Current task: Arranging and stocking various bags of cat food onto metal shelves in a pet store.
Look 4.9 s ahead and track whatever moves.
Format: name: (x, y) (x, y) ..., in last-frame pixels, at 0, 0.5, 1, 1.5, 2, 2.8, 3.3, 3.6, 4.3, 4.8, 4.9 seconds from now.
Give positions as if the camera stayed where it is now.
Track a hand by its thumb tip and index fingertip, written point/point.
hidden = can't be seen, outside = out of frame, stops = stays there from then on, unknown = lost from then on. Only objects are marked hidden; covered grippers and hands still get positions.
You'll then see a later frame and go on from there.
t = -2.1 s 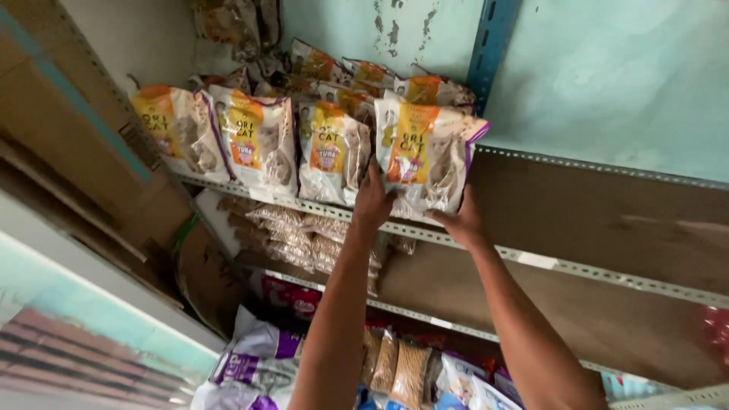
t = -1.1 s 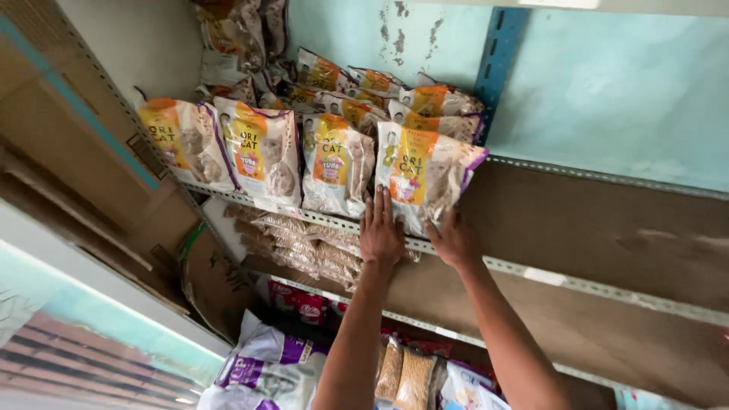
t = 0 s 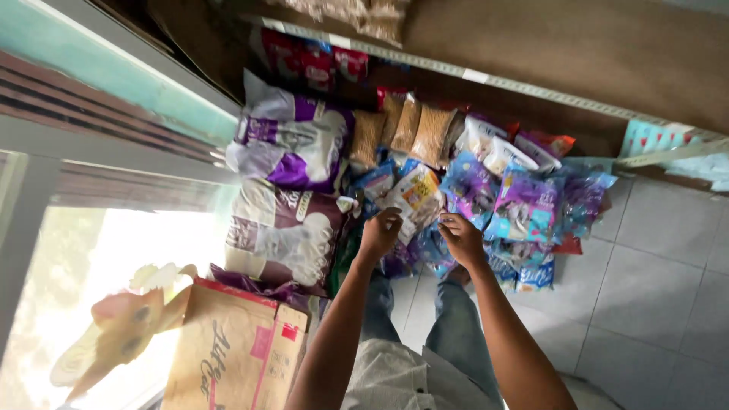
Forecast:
white and orange Ori Cat tuna bag: (412, 199) (412, 199) (413, 189) (410, 196) (415, 200) (500, 341) (654, 211) outside outside outside outside
left hand: (399, 220)/(401, 211) (403, 230)/(398, 225) (408, 202)/(387, 206) (400, 215)/(390, 216) (408, 219)/(404, 210) outside/(483, 313) (640, 282)/(604, 201) (728, 76)/(690, 8) outside outside outside
right hand: (439, 224)/(440, 214) (426, 222)/(434, 217) (417, 205)/(426, 208) (411, 211)/(422, 212) (411, 227)/(426, 207) (480, 353)/(522, 300) (603, 253)/(632, 204) (721, 89)/outside outside outside outside

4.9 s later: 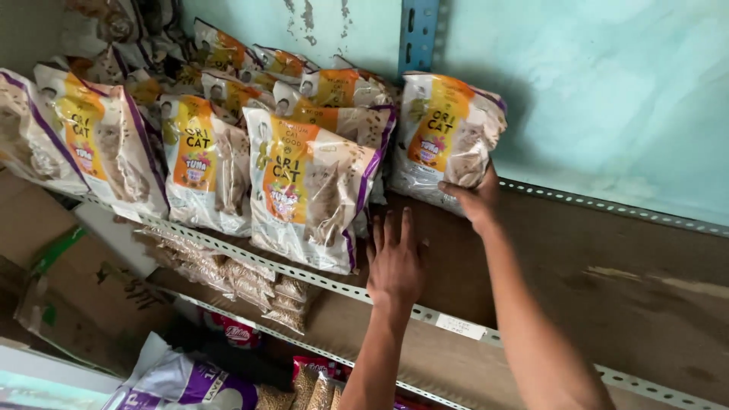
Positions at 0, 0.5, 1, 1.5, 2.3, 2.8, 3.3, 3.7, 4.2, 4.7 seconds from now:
white and orange Ori Cat tuna bag: (447, 141) (491, 114) (485, 59) (335, 25) (326, 50) stops
left hand: (426, 239)/(405, 209) (414, 249)/(403, 243) (333, 181)/(309, 131) (316, 175)/(292, 133) (315, 179)/(301, 138) (312, 210)/(312, 160) outside outside outside outside
right hand: (439, 182)/(469, 154) (464, 166)/(506, 139) (462, 104)/(504, 79) (333, 77)/(367, 42) (310, 129)/(321, 109) (310, 218)/(303, 185) outside outside outside outside

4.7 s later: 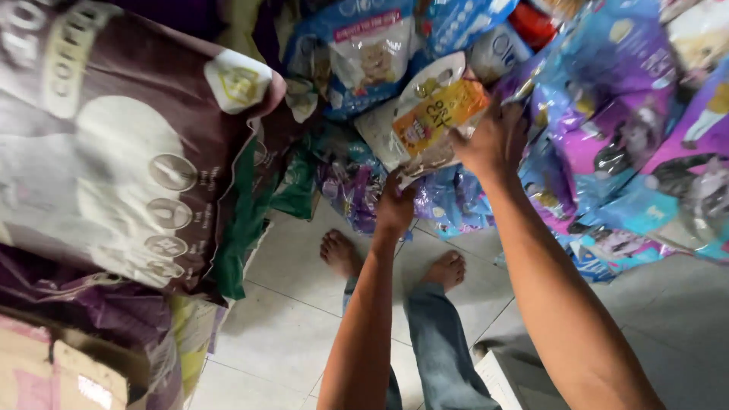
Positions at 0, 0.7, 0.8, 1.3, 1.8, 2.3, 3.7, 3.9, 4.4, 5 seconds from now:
white and orange Ori Cat tuna bag: (427, 120) (433, 159) (473, 220) hidden hidden hidden hidden hidden hidden hidden
left hand: (414, 190)/(402, 172) (392, 187)/(389, 179) (393, 200)/(397, 190) unknown
right hand: (451, 135)/(495, 93) (459, 191)/(481, 218) (506, 248)/(549, 285) unknown

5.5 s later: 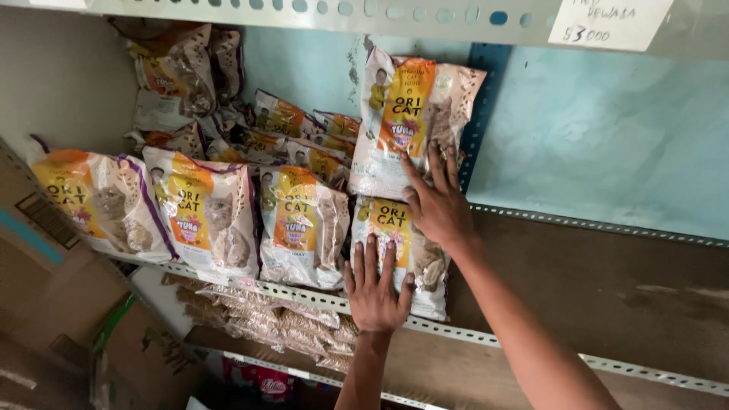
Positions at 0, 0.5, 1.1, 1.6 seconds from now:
left hand: (412, 276)/(392, 241) (417, 277)/(398, 243) outside outside
right hand: (411, 194)/(406, 153) (438, 285)/(433, 240) outside outside

